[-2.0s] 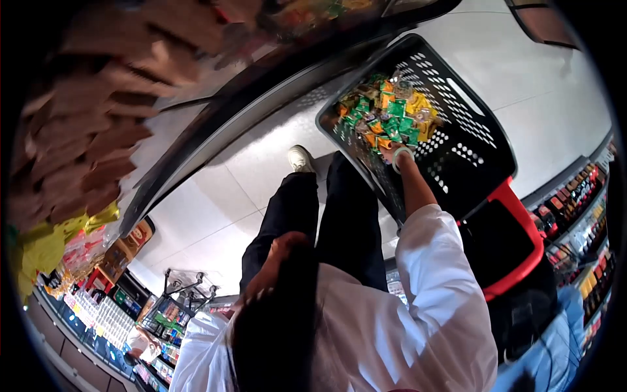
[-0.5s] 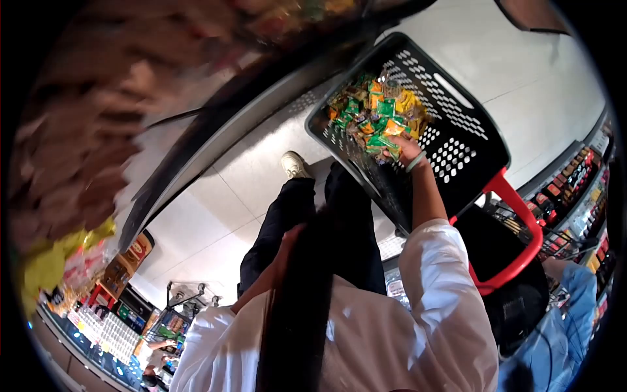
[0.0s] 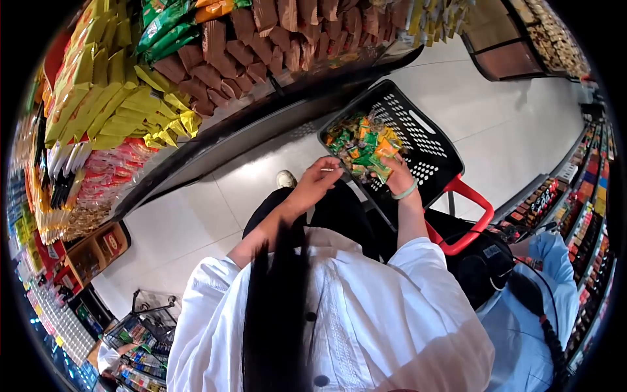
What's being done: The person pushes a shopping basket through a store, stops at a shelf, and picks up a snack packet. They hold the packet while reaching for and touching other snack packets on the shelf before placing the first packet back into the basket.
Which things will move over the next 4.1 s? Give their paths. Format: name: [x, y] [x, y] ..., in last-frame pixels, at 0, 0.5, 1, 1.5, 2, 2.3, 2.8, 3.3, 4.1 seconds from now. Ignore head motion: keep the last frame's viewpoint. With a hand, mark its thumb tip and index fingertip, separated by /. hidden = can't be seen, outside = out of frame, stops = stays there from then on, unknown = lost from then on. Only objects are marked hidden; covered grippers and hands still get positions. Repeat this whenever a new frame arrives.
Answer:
orange and green snack packet: [387, 148] [399, 140] [304, 150] [234, 174] [226, 146] [258, 117] [206, 86] [140, 29] outside
orange and green snack packet: hidden hidden [339, 163] [308, 122] [311, 100] [337, 83] [307, 59] [285, 41] [328, 99]
left hand: [340, 172]/[340, 164] [342, 174]/[345, 169] [309, 158]/[318, 145] [266, 169]/[255, 139] [240, 140]/[246, 114] [251, 117]/[261, 103] [207, 85]/[226, 73] [152, 39]/[160, 39] outside
right hand: [385, 157]/[382, 147] [393, 148]/[393, 139] [312, 172]/[308, 166] [272, 138]/[276, 127] [270, 116]/[271, 110] [293, 90]/[295, 94] [257, 62]/[262, 71] [244, 19]/[234, 41] [297, 89]/[289, 98]

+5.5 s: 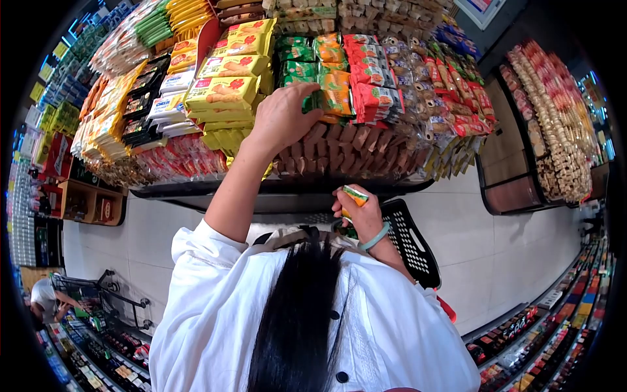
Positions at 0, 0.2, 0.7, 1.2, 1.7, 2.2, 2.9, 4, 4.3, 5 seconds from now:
orange and green snack packet: [353, 200] [345, 195] [326, 147] [326, 140] [327, 139] [332, 136] [343, 160] [341, 167] [348, 163] [335, 173]
left hand: [318, 114]/[314, 88] [316, 114]/[311, 85] [306, 114]/[307, 88] [300, 112]/[303, 94] [307, 108]/[315, 98] [321, 108]/[318, 88] [327, 111]/[335, 92] [335, 127]/[343, 97] [331, 142]/[343, 116] [318, 164]/[314, 163]
right hand: [340, 193]/[336, 195] [329, 193]/[331, 182] [328, 146]/[321, 107] [331, 140]/[323, 103] [327, 141]/[326, 106] [324, 134]/[331, 101] [332, 154]/[338, 134] [331, 162]/[337, 148] [334, 168]/[335, 149] [338, 173]/[326, 168]

